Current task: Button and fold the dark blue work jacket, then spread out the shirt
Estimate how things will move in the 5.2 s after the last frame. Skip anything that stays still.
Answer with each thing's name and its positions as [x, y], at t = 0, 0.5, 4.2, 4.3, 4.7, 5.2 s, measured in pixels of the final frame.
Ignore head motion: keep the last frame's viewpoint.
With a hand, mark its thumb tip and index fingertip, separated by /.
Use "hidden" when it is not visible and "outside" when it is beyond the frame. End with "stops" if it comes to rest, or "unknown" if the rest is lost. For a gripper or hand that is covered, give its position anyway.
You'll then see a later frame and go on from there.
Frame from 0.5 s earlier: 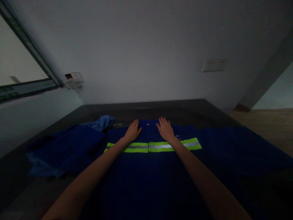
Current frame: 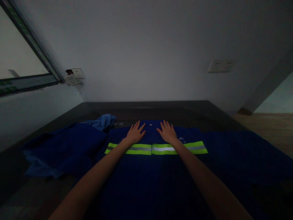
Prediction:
dark blue work jacket: [152, 172] [152, 172] outside [142, 217] [150, 197] [144, 205]
left hand: [145, 132]/[145, 124] [153, 138]/[147, 128] [44, 42]/[62, 59] unknown
right hand: [157, 129]/[161, 123] [157, 128]/[161, 122] [131, 149]/[129, 135] [151, 130]/[144, 123] [172, 149]/[170, 140] [176, 151]/[174, 143]

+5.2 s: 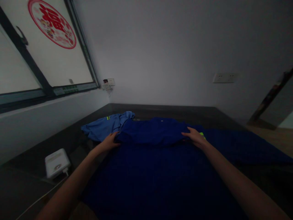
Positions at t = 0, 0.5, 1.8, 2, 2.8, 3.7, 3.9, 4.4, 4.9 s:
left hand: [120, 144]/[121, 133] [119, 141]/[120, 141] [116, 147]/[121, 144] [119, 142]/[119, 143] [117, 144]/[119, 141] [125, 147]/[128, 139] [125, 148]/[128, 140] [134, 132]/[137, 128] [137, 129]/[138, 124]
right hand: [180, 132]/[180, 128] [199, 141]/[203, 131] [186, 135]/[183, 132] [148, 127]/[146, 126] [130, 120]/[132, 121] [153, 122]/[153, 123] [180, 134]/[178, 135] [212, 173]/[199, 160] [208, 165]/[193, 158]

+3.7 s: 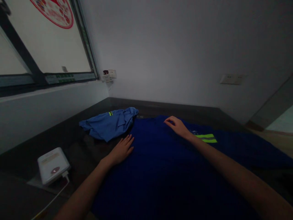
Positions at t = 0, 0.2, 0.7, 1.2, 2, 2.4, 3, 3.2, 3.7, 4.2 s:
left hand: [133, 148]/[135, 139] [133, 149]/[135, 139] [143, 131]/[144, 127] [143, 127]/[143, 122] [143, 126]/[144, 121] [143, 127]/[144, 123] [143, 128]/[144, 123] [143, 128]/[144, 123] [131, 116]/[134, 114] [141, 127]/[141, 123]
right hand: [166, 122]/[164, 123] [197, 137]/[194, 137] [233, 179]/[217, 165] [225, 171]/[208, 162] [221, 161]/[207, 151] [176, 149]/[174, 138] [196, 158]/[191, 145] stops

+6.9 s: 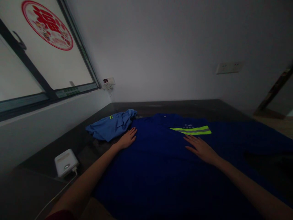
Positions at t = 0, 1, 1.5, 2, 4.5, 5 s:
left hand: [137, 137]/[138, 130] [138, 125]/[137, 121] [145, 126]/[147, 122] [207, 149]/[209, 141] [208, 138]/[208, 134] [175, 130]/[175, 127]

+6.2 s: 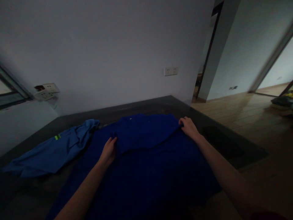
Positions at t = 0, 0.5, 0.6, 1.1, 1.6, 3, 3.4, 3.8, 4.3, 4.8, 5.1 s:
left hand: [118, 138]/[120, 133] [122, 139]/[113, 137] [121, 139]/[113, 137] [115, 138]/[108, 135] [115, 140]/[109, 136] [111, 141]/[112, 138] [113, 142]/[112, 137] [111, 141]/[111, 136] [112, 143]/[112, 137] [112, 143]/[112, 139] [110, 142]/[111, 136]
right hand: [183, 128]/[179, 126] [183, 128]/[181, 127] [184, 127]/[182, 126] [187, 129]/[184, 128] [184, 129]/[183, 128] [167, 120]/[167, 117] [180, 129]/[183, 131] [181, 128]/[181, 127] [179, 126]/[181, 129] [179, 124]/[182, 128] [179, 124]/[180, 126]

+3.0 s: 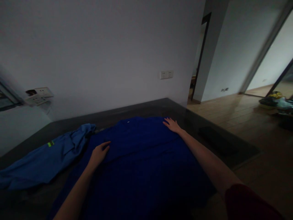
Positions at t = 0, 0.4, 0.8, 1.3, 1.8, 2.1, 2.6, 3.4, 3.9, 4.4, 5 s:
right hand: [164, 122]/[165, 119] [178, 130]/[181, 132] [178, 129]/[179, 128] [176, 127]/[179, 130] [177, 126]/[180, 129] [176, 126]/[178, 128] [179, 137]/[176, 128] [175, 127]/[173, 123] [179, 128]/[179, 126] [181, 133]/[183, 131] [182, 134]/[181, 133]

